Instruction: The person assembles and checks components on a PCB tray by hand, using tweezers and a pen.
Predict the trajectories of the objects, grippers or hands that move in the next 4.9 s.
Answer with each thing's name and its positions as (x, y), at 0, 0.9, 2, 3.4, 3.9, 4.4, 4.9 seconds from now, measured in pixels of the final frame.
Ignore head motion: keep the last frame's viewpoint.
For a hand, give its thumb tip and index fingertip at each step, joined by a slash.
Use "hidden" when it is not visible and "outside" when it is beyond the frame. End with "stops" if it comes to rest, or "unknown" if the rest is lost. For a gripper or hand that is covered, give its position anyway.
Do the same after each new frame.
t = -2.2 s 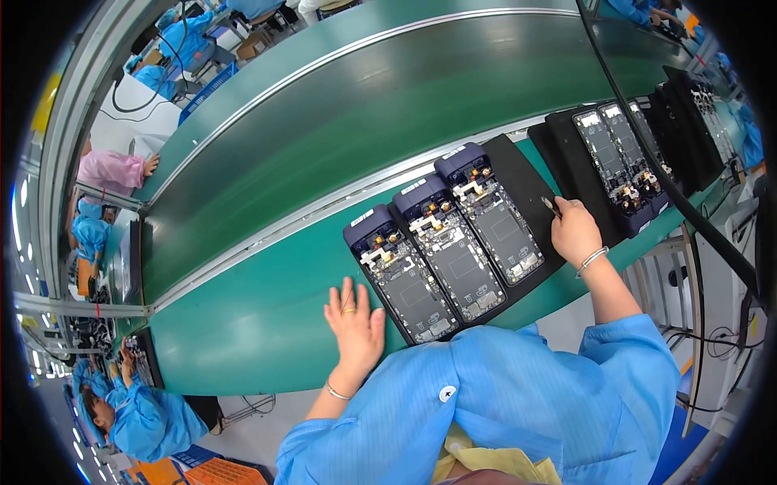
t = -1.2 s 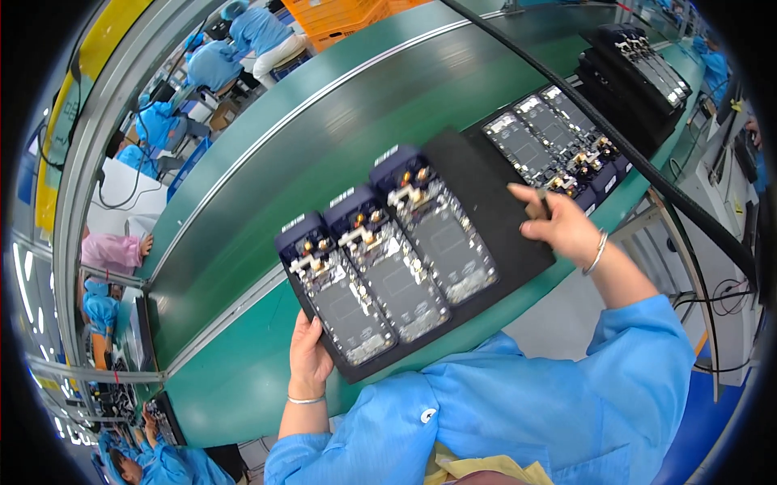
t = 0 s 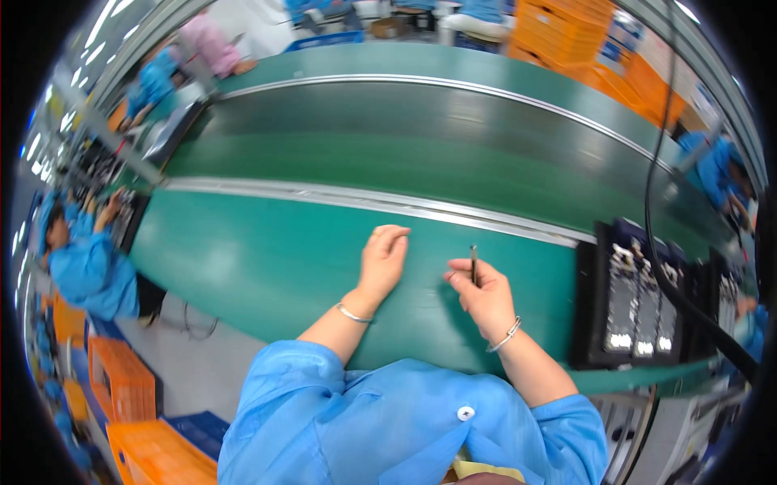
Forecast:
black tweezers: (474, 266) (420, 263) (416, 262) (416, 264) (414, 263) (414, 263) (412, 285)
left hand: (403, 238)/(406, 231) (409, 253)/(416, 264) (407, 251)/(418, 254) (407, 252)/(417, 256) (407, 249)/(418, 256) (407, 248)/(418, 256) (368, 230)/(386, 220)
right hand: (452, 276)/(449, 267) (412, 268)/(409, 270) (407, 267)/(405, 269) (407, 269)/(403, 259) (405, 270)/(403, 264) (404, 271)/(403, 267) (405, 279)/(399, 267)

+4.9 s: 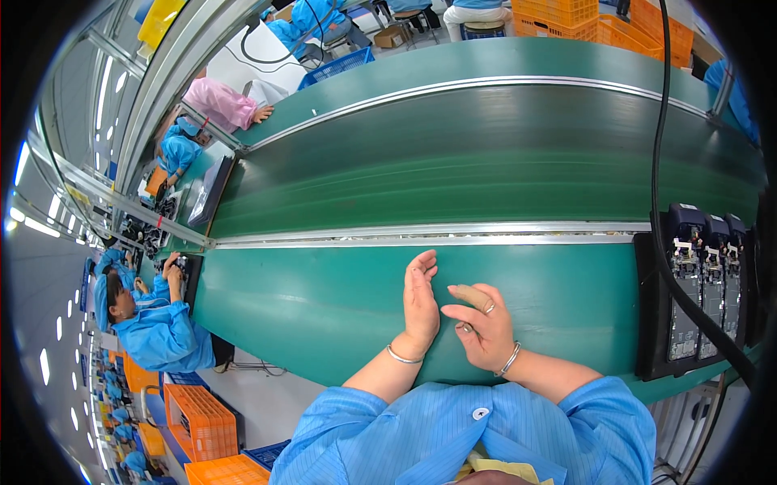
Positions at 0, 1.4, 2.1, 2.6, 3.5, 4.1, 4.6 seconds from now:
black tweezers: (466, 325) (470, 312) (475, 312) stops
left hand: (417, 270)/(434, 254) (428, 270)/(450, 265) (437, 271)/(455, 267) (442, 271)/(456, 269) (452, 274)/(458, 270) stops
right hand: (458, 319)/(451, 308) (457, 308)/(454, 297) (460, 305)/(457, 297) (460, 304)/(458, 297) (463, 305)/(466, 296) (460, 307)/(465, 298) (456, 309)/(460, 300)

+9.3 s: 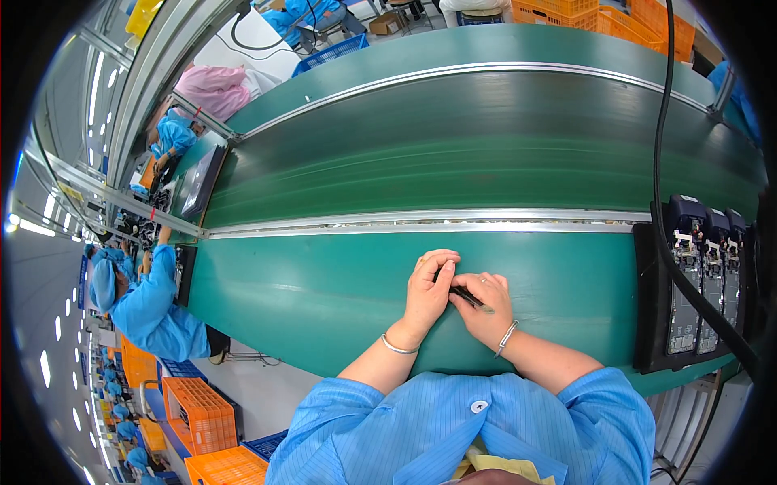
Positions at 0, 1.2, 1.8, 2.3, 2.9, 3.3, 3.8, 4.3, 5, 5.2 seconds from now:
black tray with three PCB devices: (183, 273) (183, 273) (183, 273) (246, 275) (361, 291) (493, 297) (485, 294) stops
black tweezers: (469, 297) (470, 298) (483, 290) (490, 291) (571, 285) (639, 313) (607, 289) (606, 303) (578, 289) (575, 286)
right hand: (451, 297)/(453, 286) (453, 298)/(456, 289) (462, 294)/(466, 285) (469, 294)/(471, 284) (549, 275)/(551, 267) (628, 296)/(627, 290) (594, 276)/(594, 270) (590, 287)/(592, 279) (554, 275)/(558, 276) (551, 274)/(554, 275)

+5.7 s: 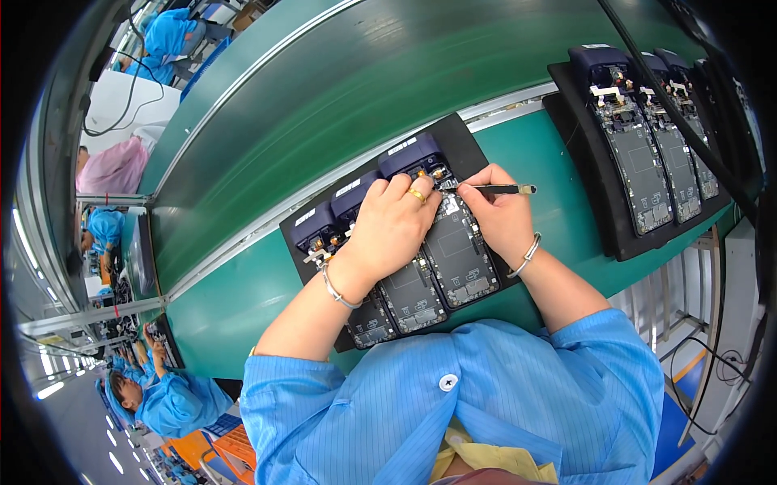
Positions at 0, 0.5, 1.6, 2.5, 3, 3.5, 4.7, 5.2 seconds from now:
black tray with three PCB devices: (398, 235) (398, 235) (398, 235) (398, 235) (398, 235) (398, 235) (411, 234) (444, 227)
black tweezers: (493, 189) (495, 191) (493, 197) (447, 224) (444, 222) (443, 223) (450, 238) (440, 239)
left hand: (425, 213)/(434, 198) (428, 206)/(435, 196) (417, 202)/(435, 196) (378, 243)/(387, 228) (377, 244)/(390, 229) (379, 243)/(391, 230) (315, 284)/(298, 267) (365, 268)/(364, 253)
right hand: (458, 187)/(466, 190) (461, 187)/(470, 192) (461, 191)/(468, 196) (412, 224)/(420, 227) (410, 222)/(420, 224) (410, 222)/(419, 224) (411, 237)/(416, 240) (404, 238)/(413, 242)

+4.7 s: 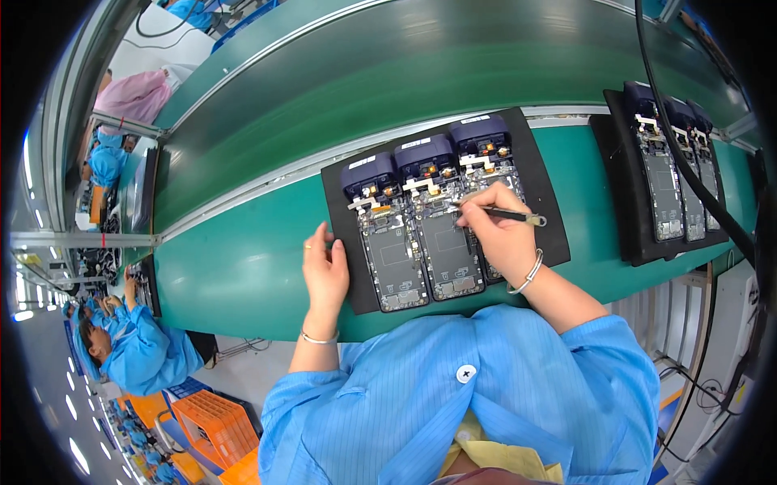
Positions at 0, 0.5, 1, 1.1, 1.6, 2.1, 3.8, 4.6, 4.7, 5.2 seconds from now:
black tray with three PCB devices: (443, 213) (480, 211) (480, 211) (480, 211) (480, 211) (480, 211) (480, 211) (465, 202) (438, 198) (379, 196)
black tweezers: (501, 213) (487, 215) (485, 216) (484, 216) (484, 218) (483, 217) (494, 208) (583, 182) (565, 196) (463, 248)
left hand: (340, 241)/(325, 221) (410, 228)/(415, 210) (421, 227)/(431, 213) (424, 226)/(430, 214) (428, 227)/(430, 214) (425, 229)/(434, 211) (422, 225)/(430, 210) (341, 237)/(357, 212) (304, 232)/(325, 212) (359, 299)/(359, 269)
right hand: (464, 206)/(469, 208) (453, 207)/(461, 213) (454, 209)/(463, 212) (452, 209)/(461, 212) (453, 211)/(462, 214) (453, 209)/(461, 213) (467, 203)/(474, 208) (564, 193)/(566, 203) (543, 207)/(548, 218) (447, 270)/(443, 283)

